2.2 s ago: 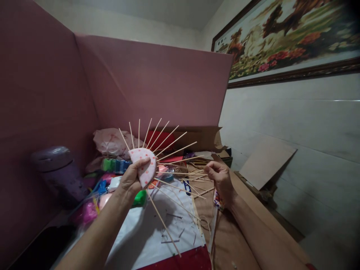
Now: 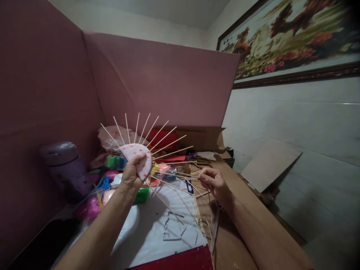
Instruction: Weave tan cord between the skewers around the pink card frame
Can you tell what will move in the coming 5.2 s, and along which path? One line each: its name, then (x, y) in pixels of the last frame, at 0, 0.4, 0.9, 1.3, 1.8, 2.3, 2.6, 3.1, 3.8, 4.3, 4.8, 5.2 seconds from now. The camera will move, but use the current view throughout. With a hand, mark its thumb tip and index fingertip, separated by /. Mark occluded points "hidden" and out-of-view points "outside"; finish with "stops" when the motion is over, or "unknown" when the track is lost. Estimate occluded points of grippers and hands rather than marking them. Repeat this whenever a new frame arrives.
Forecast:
pink semicircular card frame with skewers: (139, 158) (141, 160) (151, 162) (154, 163) (157, 165) (161, 168) (163, 170) (167, 170) (168, 169) (160, 168) (156, 173) (153, 176)
tan cord: (186, 176) (180, 188) (171, 196) (171, 201) (170, 186) (176, 185) (178, 186) (182, 191) (183, 182) (180, 181) (175, 190) (172, 197)
left hand: (145, 157)/(144, 153) (144, 155)/(145, 152) (151, 155)/(154, 153) (153, 155)/(157, 154) (157, 157)/(161, 156) (163, 161)/(166, 160) (164, 163)/(166, 162) (167, 162)/(172, 162) (171, 164)/(178, 169) (166, 166)/(169, 166) (161, 169)/(166, 173) (157, 171)/(165, 175)
right hand: (200, 174)/(201, 180) (186, 193)/(189, 196) (180, 217)/(180, 221) (179, 224)/(176, 228) (178, 204)/(171, 198) (178, 192)/(178, 194) (177, 195)/(174, 196) (180, 188)/(177, 191) (184, 179)/(188, 188) (184, 182)/(185, 189) (177, 193)/(180, 199) (176, 200)/(180, 207)

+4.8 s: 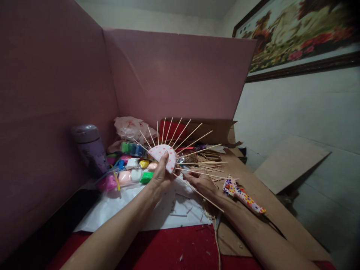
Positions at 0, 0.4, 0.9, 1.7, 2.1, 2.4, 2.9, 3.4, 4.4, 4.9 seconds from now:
left hand: (169, 152)/(174, 157) (166, 154)/(173, 159) (168, 155)/(174, 162) (167, 155)/(174, 163) (175, 159)/(175, 163) (174, 160)/(175, 164) (175, 160)/(176, 163) (175, 160)/(175, 162) (175, 158)/(176, 161) (173, 157)/(172, 157)
right hand: (184, 175)/(186, 181) (183, 181)/(186, 187) (183, 181)/(185, 188) (182, 182)/(185, 189) (183, 183)/(185, 188) (183, 182)/(185, 188) (183, 184)/(183, 187) (183, 183)/(182, 187) (183, 177)/(183, 182) (183, 177)/(183, 182)

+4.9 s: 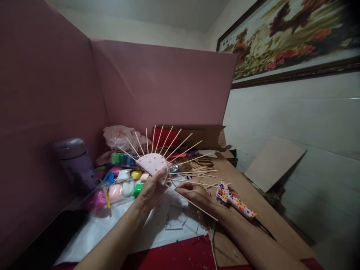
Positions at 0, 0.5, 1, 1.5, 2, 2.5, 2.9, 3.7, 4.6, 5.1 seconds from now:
pink semicircular card frame with skewers: (154, 165) (153, 164) (157, 166) (164, 169) (162, 167) (148, 162) (150, 141) (156, 145) (168, 148) (158, 146)
tan cord: (174, 185) (172, 185) (172, 189) (182, 178) (179, 180) (174, 183) (181, 169) (175, 172) (196, 162) (198, 157)
left hand: (166, 169)/(165, 168) (165, 167)/(165, 167) (167, 167)/(167, 170) (171, 170)/(169, 177) (170, 168)/(169, 177) (159, 163)/(159, 168) (163, 148)/(162, 149) (166, 144)/(166, 144) (180, 149)/(180, 156) (168, 149)/(167, 150)
right hand: (177, 189)/(177, 194) (175, 191)/(173, 195) (175, 200)/(172, 204) (182, 184)/(178, 173) (181, 184)/(177, 178) (183, 186)/(180, 193) (189, 175)/(189, 180) (181, 191)/(174, 191) (201, 163)/(198, 162) (212, 158)/(211, 159)

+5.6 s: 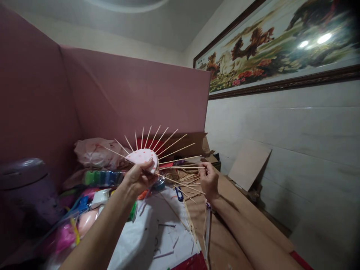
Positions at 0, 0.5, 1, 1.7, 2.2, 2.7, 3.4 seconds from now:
pink semicircular card frame with skewers: (143, 159) (167, 161) (168, 160) (165, 159) (162, 159) (157, 158) (152, 161)
tan cord: (187, 167) (184, 177) (186, 178) (187, 174) (187, 174) (192, 168) (193, 167)
left hand: (153, 162)/(151, 162) (172, 163)/(178, 170) (175, 164)/(181, 175) (173, 165)/(176, 172) (168, 164)/(174, 171) (163, 164)/(166, 165) (156, 164)/(159, 167)
right hand: (201, 165)/(199, 167) (187, 176)/(185, 180) (188, 175)/(186, 177) (191, 174)/(189, 178) (194, 170)/(193, 174) (204, 162)/(203, 165) (206, 163)/(206, 165)

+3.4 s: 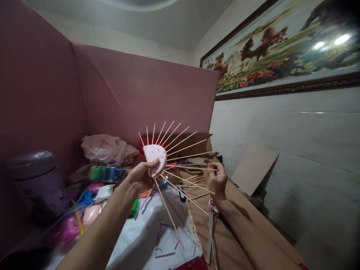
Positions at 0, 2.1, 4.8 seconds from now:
pink semicircular card frame with skewers: (156, 159) (157, 162) (157, 174)
left hand: (160, 162)/(162, 166) (161, 167)/(164, 165) (160, 179)/(164, 178)
right hand: (210, 164)/(210, 166) (198, 167)/(200, 173) unknown

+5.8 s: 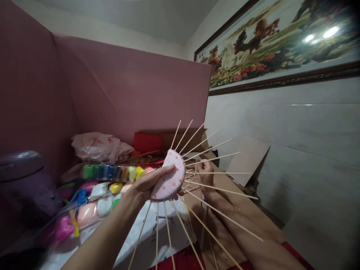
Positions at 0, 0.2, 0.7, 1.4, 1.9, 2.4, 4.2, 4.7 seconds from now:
pink semicircular card frame with skewers: (170, 177) (175, 184) (181, 187) (170, 179) (160, 180) (152, 180) (168, 162) (188, 167)
tan cord: (191, 164) (196, 167) (197, 169) (189, 167) (191, 164) (193, 164) hidden (188, 213)
left hand: (174, 168)/(179, 178) (179, 175)/(184, 179) (182, 180)/(189, 181) (171, 176)/(174, 172) (166, 173)/(171, 169) (160, 174)/(164, 177) (159, 152)/(164, 149) (186, 172)/(183, 166)
right hand: (198, 159)/(197, 165) (195, 160)/(195, 166) (192, 163)/(192, 168) (193, 161)/(194, 167) (202, 153)/(203, 161) (207, 151)/(210, 159) unknown

